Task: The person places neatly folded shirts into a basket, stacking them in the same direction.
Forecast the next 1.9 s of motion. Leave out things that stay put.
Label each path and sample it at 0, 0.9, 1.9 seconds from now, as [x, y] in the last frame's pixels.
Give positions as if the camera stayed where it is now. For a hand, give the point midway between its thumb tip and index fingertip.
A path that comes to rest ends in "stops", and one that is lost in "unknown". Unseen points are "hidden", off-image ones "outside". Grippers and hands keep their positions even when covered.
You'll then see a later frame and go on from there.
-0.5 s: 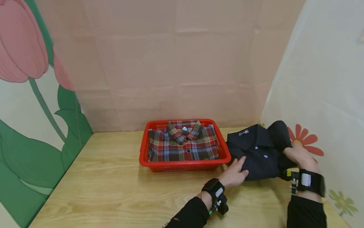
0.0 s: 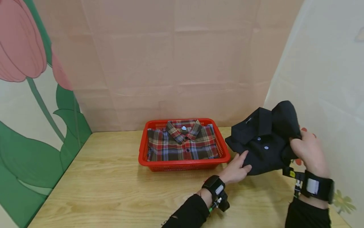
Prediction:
folded dark navy polo shirt: [263, 142] [250, 125] [221, 128]
left hand: [259, 157] [229, 129] [212, 132]
right hand: [304, 139] [288, 129] [254, 129]

